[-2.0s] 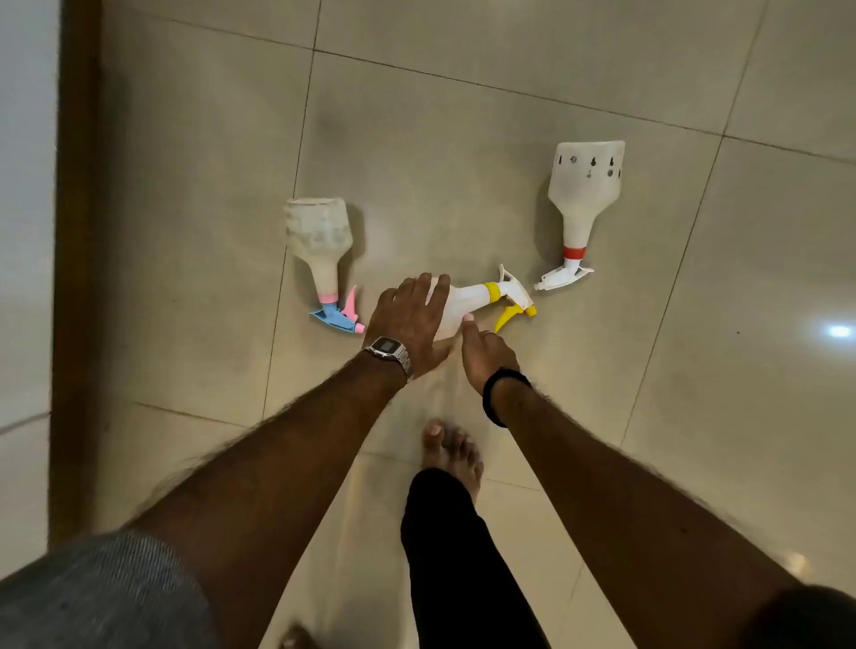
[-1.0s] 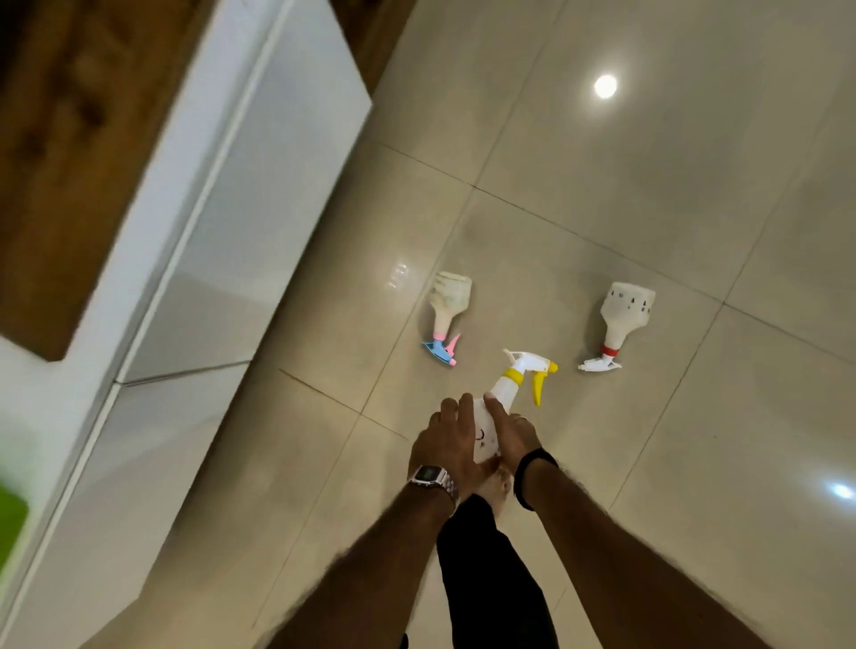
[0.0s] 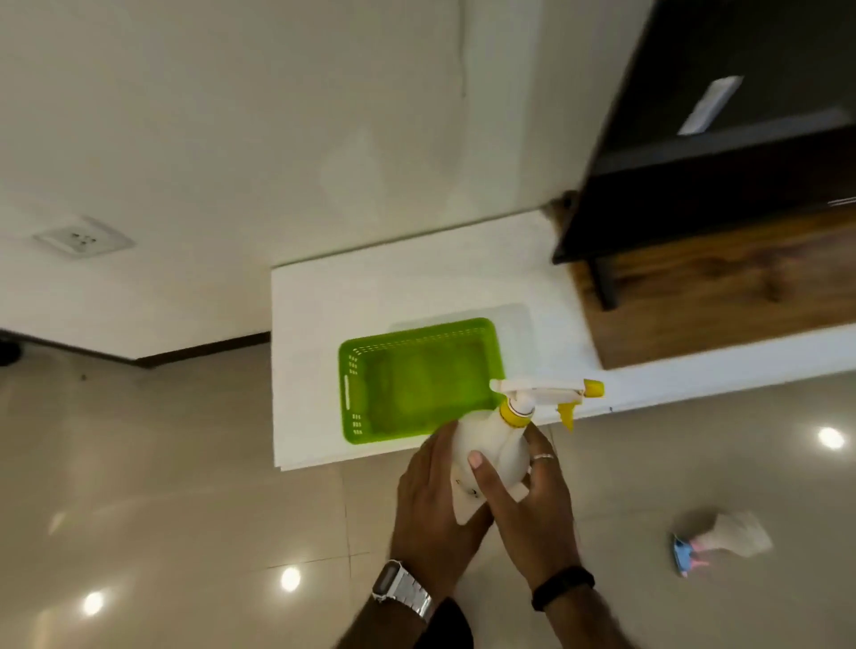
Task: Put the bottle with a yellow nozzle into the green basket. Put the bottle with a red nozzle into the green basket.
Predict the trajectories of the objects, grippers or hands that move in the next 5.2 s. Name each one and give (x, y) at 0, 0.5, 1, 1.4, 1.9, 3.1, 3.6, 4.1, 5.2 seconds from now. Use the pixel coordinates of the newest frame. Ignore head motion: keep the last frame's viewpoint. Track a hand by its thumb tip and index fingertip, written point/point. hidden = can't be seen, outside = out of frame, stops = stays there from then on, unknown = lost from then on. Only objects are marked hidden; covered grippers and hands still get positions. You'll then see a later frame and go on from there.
spray bottle with yellow nozzle: (498, 439) (376, 359) (368, 366) stops
spray bottle with red collar and white nozzle: outside outside outside outside outside outside outside outside (475, 371)
left hand: (500, 496)/(453, 424) (398, 437)/(348, 372) (392, 437)/(335, 377) (329, 509)/(295, 483) (519, 587)/(497, 539) outside outside outside (451, 399)/(435, 369)
right hand: (474, 459)/(505, 414) (360, 375)/(394, 336) (364, 385)/(403, 354) (423, 502)/(433, 444) outside/(678, 629) outside outside outside (466, 381)/(480, 350)

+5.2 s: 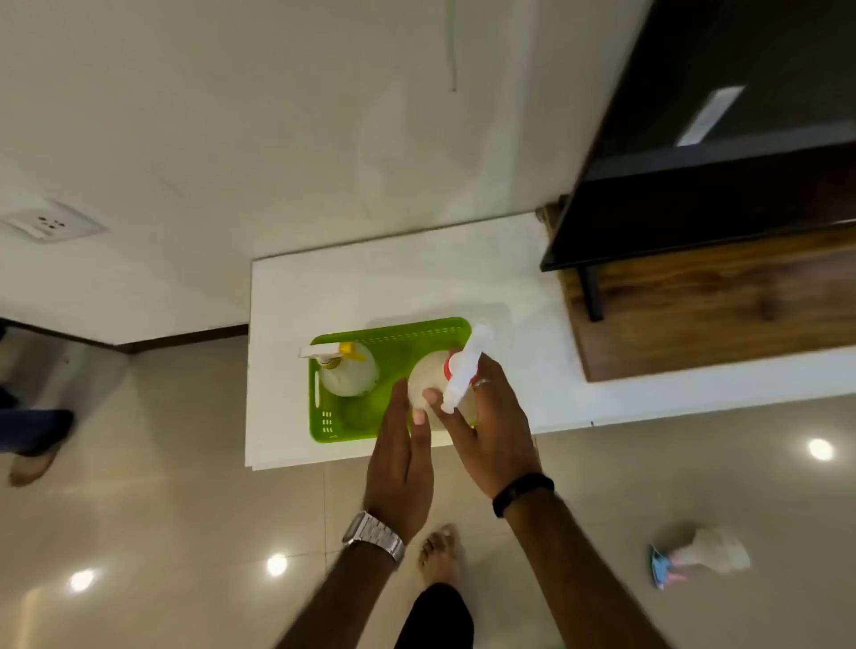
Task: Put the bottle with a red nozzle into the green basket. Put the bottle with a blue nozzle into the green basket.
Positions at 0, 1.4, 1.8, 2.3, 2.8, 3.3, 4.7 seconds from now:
spray bottle with red collar and white nozzle: (444, 381) (396, 357) stops
spray bottle with blue and pink nozzle: (702, 553) (702, 553) (702, 553) (709, 551) (708, 562) (801, 583) (444, 375)
left hand: (415, 412)/(404, 377) (513, 586)/(497, 541) (696, 610)/(677, 559) (742, 566)/(713, 527) (764, 550)/(725, 534) (785, 556)/(790, 605) (394, 451)/(383, 419)
right hand: (433, 393)/(451, 360) (575, 571)/(554, 539) outside/(760, 611) (739, 594)/(772, 578) (731, 614)/(759, 564) (835, 611)/(846, 563) (422, 390)/(450, 365)

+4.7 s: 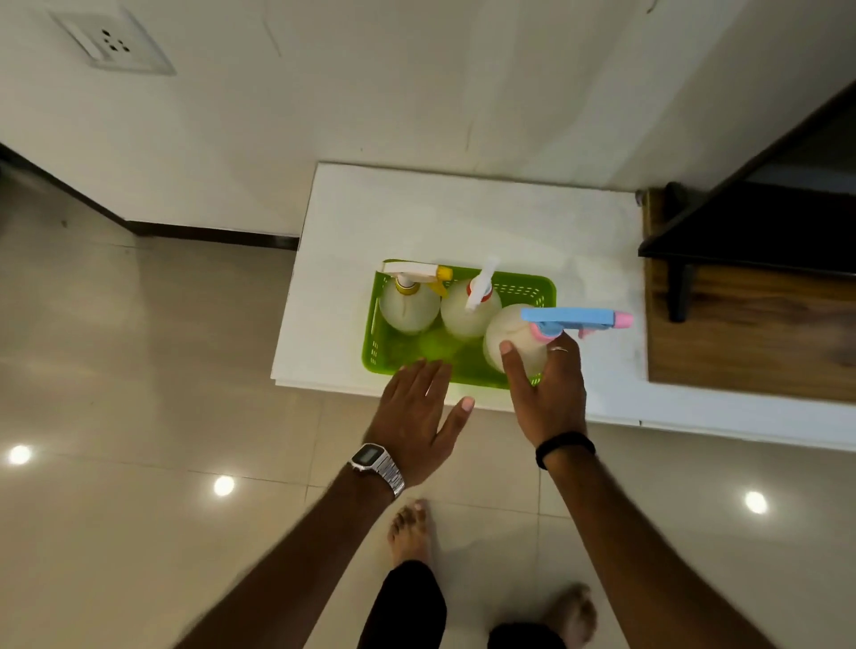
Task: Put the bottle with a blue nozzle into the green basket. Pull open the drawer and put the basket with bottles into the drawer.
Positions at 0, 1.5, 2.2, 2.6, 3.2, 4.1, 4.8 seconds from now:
spray bottle with blue and pink nozzle: (526, 336) (512, 361) stops
white cabinet drawer: (403, 367) (403, 367) (461, 394) (465, 408) (458, 428) (447, 501) (438, 523)
left hand: (465, 401)/(447, 366) (382, 455)/(346, 436) (309, 377)/(285, 376) (356, 454)/(324, 411) (401, 505)/(379, 445) outside/(366, 584) (368, 519)/(347, 465)
right hand: (509, 345)/(537, 326) (502, 487)/(538, 437) (493, 475)/(515, 421) (475, 457)/(503, 415) (466, 503)/(499, 454) outside/(494, 594) (495, 528)/(533, 489)

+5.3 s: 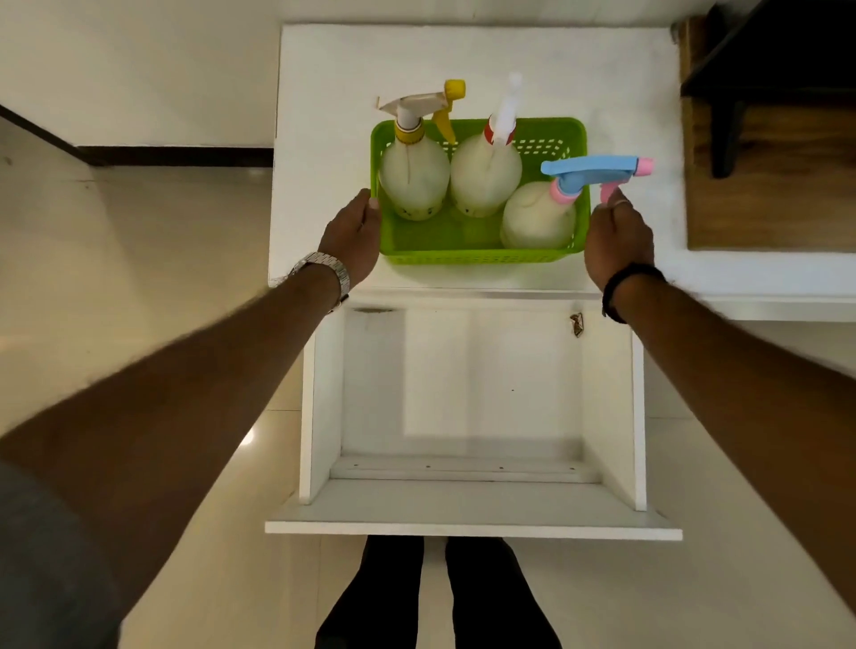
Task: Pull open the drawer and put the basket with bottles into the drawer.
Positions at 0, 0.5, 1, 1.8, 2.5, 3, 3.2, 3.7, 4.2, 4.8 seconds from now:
green plastic basket: (479, 191) (477, 229) (442, 397) (421, 429) (392, 430) (385, 434) (385, 434) (385, 434) (385, 434) hidden
white cabinet drawer: (472, 418) (472, 418) (472, 418) (472, 418) (472, 418) (472, 418) (472, 418) (470, 394) (472, 348) (478, 298)
left hand: (373, 205)/(389, 227) (370, 249)/(380, 235) (344, 410)/(344, 384) (334, 412)/(361, 422) (397, 518)/(397, 505) (398, 542)/(341, 515) (356, 514)/(387, 526) (341, 442)/(369, 467) (337, 359)/(370, 391) (328, 274)/(387, 300)
right hand: (607, 209)/(611, 196) (588, 257)/(574, 269) (541, 436)/(533, 405) (498, 461)/(495, 442) (467, 408)/(463, 429) (549, 485)/(522, 500) (548, 533)/(524, 547) (540, 458)/(513, 465) (539, 366)/(518, 384) (551, 282)/(525, 303)

